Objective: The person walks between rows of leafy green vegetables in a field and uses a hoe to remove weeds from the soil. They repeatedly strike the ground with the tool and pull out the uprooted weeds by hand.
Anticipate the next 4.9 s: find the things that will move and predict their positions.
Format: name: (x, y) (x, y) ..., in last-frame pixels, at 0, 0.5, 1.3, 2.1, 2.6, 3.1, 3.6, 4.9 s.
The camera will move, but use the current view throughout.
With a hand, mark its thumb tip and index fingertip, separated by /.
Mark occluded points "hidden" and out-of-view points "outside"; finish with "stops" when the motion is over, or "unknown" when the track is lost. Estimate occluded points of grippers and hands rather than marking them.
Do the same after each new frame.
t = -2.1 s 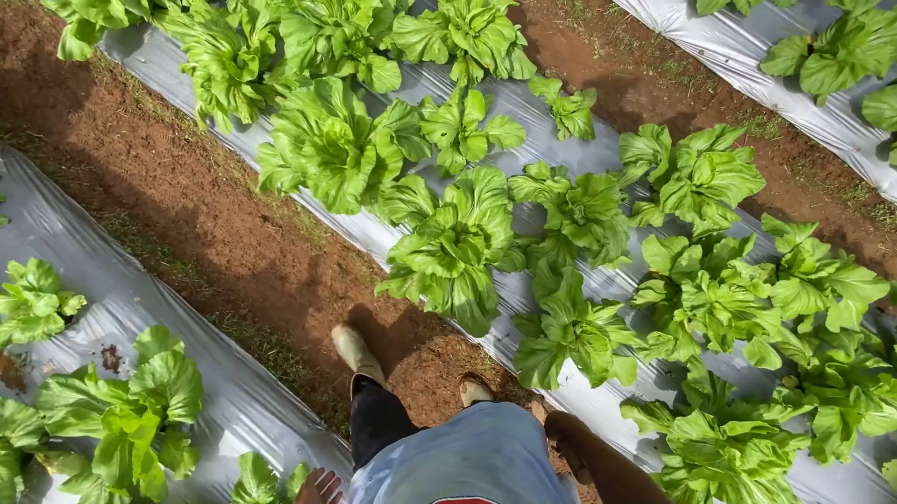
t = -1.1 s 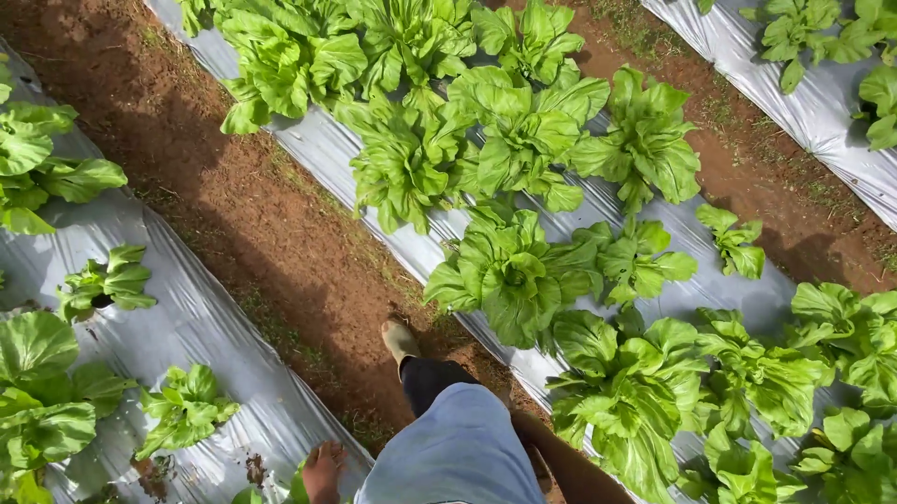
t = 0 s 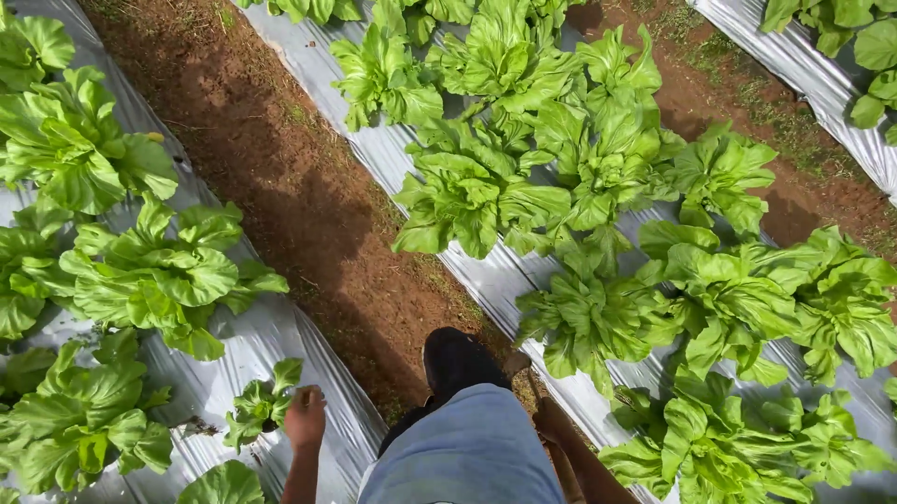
sickle-shaped hoe with wooden handle: (541, 396) (443, 289) (329, 141) outside outside outside outside outside
left hand: (313, 391)/(318, 390) (252, 312)/(264, 320) (106, 148)/(119, 157) (59, 18)/(76, 34) (50, 26)/(65, 40) outside outside outside/(53, 10)
right hand: (539, 414)/(538, 413) (437, 290)/(442, 292) (323, 145)/(327, 149) (252, 3)/(258, 8) outside outside outside outside

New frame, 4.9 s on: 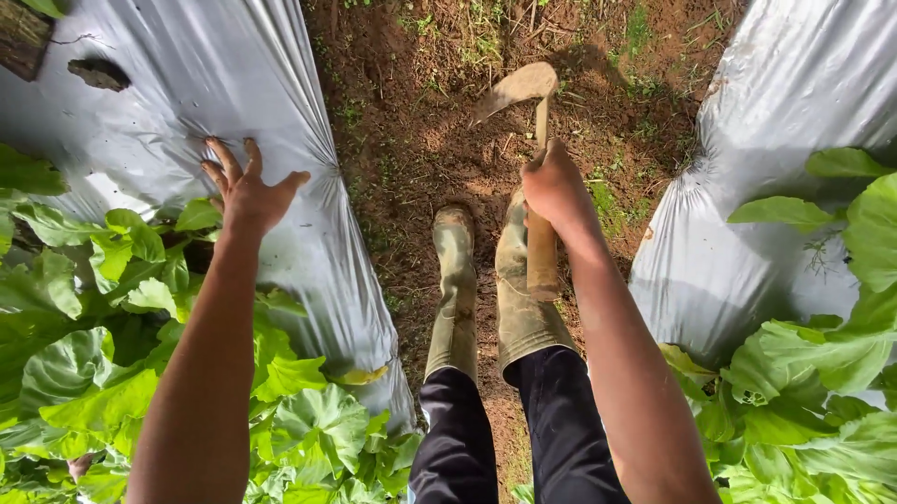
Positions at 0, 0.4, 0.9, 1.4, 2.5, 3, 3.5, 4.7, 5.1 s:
sickle-shaped hoe with wooden handle: (541, 157) (512, 122) (472, 135) (517, 157) (577, 96) (626, 195) (634, 235) outside (751, 13)
left hand: (304, 173)/(253, 142) (300, 177)/(253, 143) (304, 176)/(258, 145) (302, 177)/(257, 143) (306, 176)/(254, 147) (306, 170)/(253, 142) (298, 181)/(250, 144) outside outside
right hand: (539, 161)/(546, 151) (500, 121)/(496, 121) (465, 137)/(455, 140) (508, 164)/(507, 164) (562, 110)/(587, 86) (617, 207)/(623, 193) (620, 250)/(629, 236) (692, 25)/(691, 24) (677, 54)/(692, 37)

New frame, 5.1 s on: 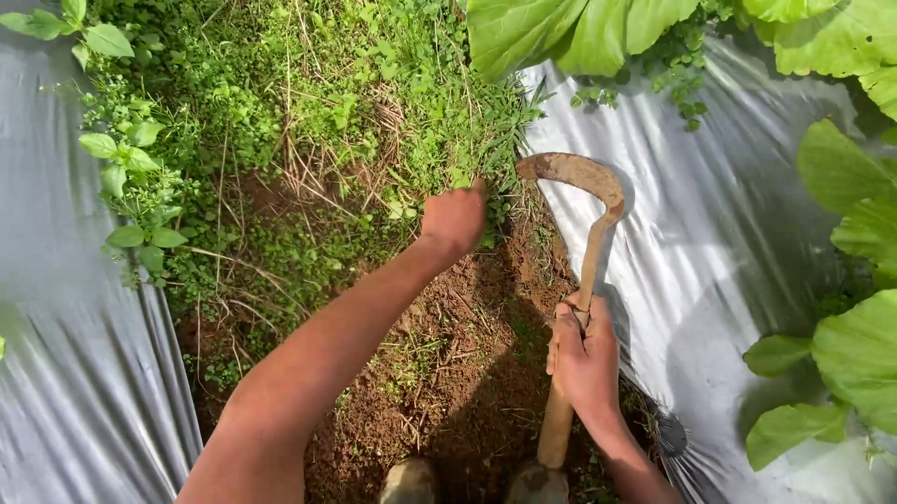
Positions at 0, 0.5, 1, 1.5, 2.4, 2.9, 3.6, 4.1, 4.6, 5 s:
sickle-shaped hoe with wooden handle: (590, 273) (592, 294) (583, 245) (582, 283) (562, 298) (574, 311) (532, 320) (532, 327) (528, 338) (573, 331)
small clump of green weeds: (485, 221) (487, 226) (488, 220) (491, 222) (482, 227) (488, 234) (482, 235) (482, 242) (477, 251) (473, 271)
left hand: (460, 213)/(478, 197) (484, 214)/(480, 213) (487, 212)/(483, 212) (492, 212)/(489, 217) (485, 245)/(466, 233) (468, 249)/(471, 235) (461, 247)/(464, 234) (463, 252)/(467, 242) (457, 259)/(462, 250) (455, 279)/(455, 273)
right hand: (562, 319)/(564, 304) (582, 326)/(579, 305) (569, 295)/(556, 287) (552, 314)/(539, 310) (542, 334)/(526, 331) (550, 341)/(535, 336) (514, 352)/(500, 358) (518, 359)/(510, 352) (509, 371)/(505, 360) (554, 359)/(540, 358)

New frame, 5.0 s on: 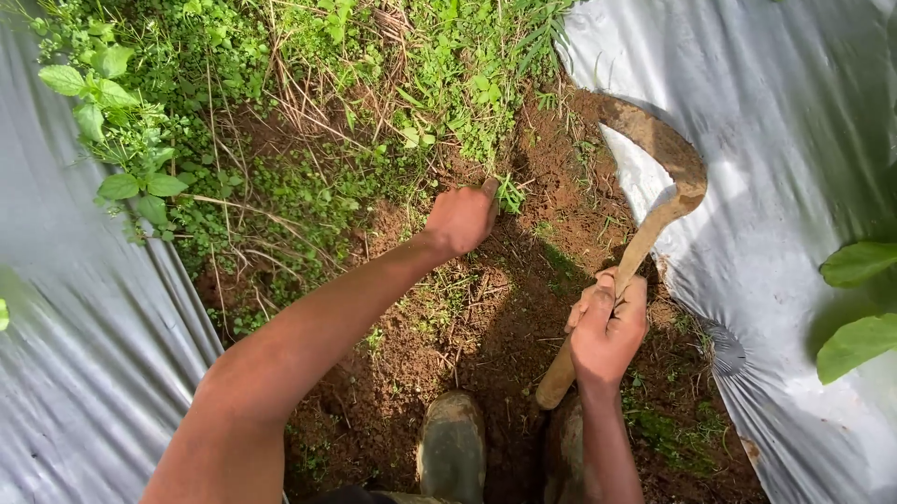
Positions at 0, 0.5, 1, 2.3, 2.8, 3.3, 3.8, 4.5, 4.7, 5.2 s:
sickle-shaped hoe with wooden handle: (635, 252) (712, 255) stops
small clump of green weeds: (507, 196) (485, 247) (470, 272) (470, 272) (470, 272) (501, 262) (480, 268) (484, 269) (484, 272) (474, 278)
left hand: (491, 205)/(489, 199) (515, 258)/(478, 230) (536, 140)/(521, 130) (499, 183)/(493, 175) (503, 191)/(507, 184) (506, 285)/(483, 286) (515, 182)/(504, 174) (491, 262)/(459, 270) (511, 231)/(495, 207) (478, 273)/(474, 264)
right hand: (613, 283)/(596, 284) (681, 279)/(665, 277) (677, 285)/(663, 277) (673, 280)/(658, 276) stops

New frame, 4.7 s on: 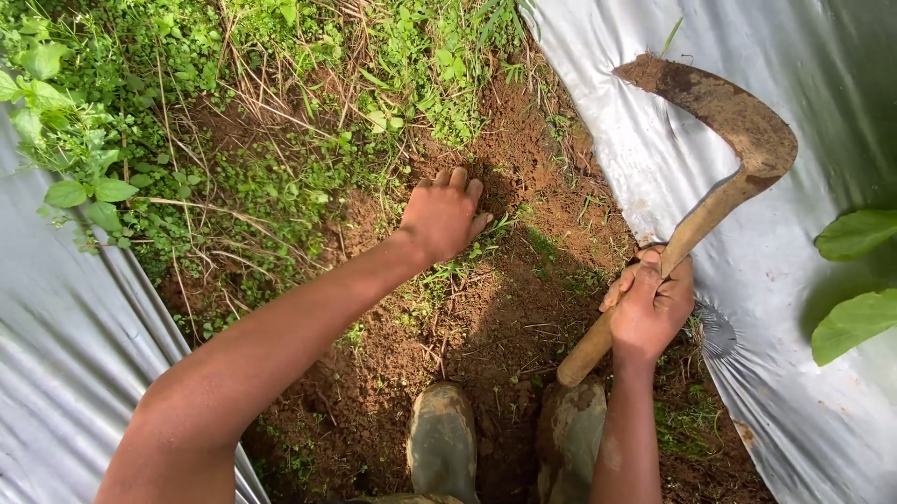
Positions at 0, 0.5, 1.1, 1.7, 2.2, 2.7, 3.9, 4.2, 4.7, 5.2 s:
sickle-shaped hoe with wooden handle: (695, 227) (693, 230) (526, 234) (459, 233) (469, 228) (469, 223) (463, 201) (461, 204) (457, 208) (484, 239)
small clump of green weeds: (460, 263) (450, 270) (417, 276) stops
left hand: (485, 218)/(469, 194) (454, 264)/(451, 255) (410, 233)/(397, 217) (358, 215)/(343, 175) (348, 214)/(337, 187) (353, 223)/(352, 190) (373, 250)/(370, 204) (377, 253)/(376, 211) (381, 262)/(388, 223) (390, 280)/(403, 240)
right hand: (656, 259)/(639, 257) (653, 257)/(640, 258) (515, 270)/(498, 273) (458, 251)/(450, 253) (467, 248)/(466, 240) (462, 244)/(470, 231) (458, 224)/(468, 206) (459, 226)/(466, 207) (457, 231)/(465, 215) (489, 258)/(502, 238)

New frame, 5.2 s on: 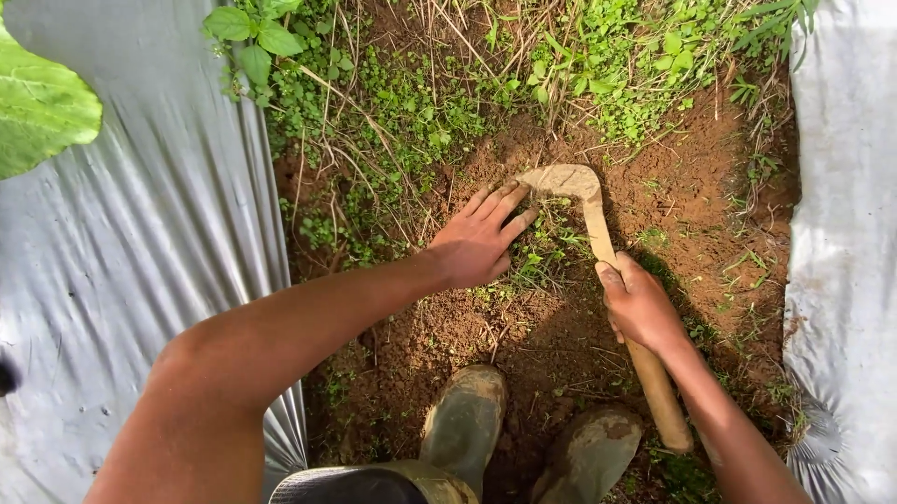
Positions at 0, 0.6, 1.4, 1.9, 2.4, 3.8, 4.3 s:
sickle-shaped hoe with wooden handle: (603, 249) (615, 263) (699, 240) (895, 233) (891, 232) (878, 251) (891, 238)
small clump of green weeds: (542, 252) (542, 252) (542, 252) (560, 257) (559, 263) (535, 230) (528, 205)
left hand: (502, 252)/(531, 218) (532, 272)/(546, 222) (561, 238)/(554, 195) (556, 263)/(542, 223) (509, 322)/(567, 276) (516, 296)/(558, 271) (517, 274)/(521, 262)
right hand: (606, 271)/(618, 255) (623, 288)/(632, 273) (688, 269)/(685, 268) (878, 239)/(848, 275) outside/(864, 275) (878, 245)/(864, 298) (878, 237)/(864, 269)

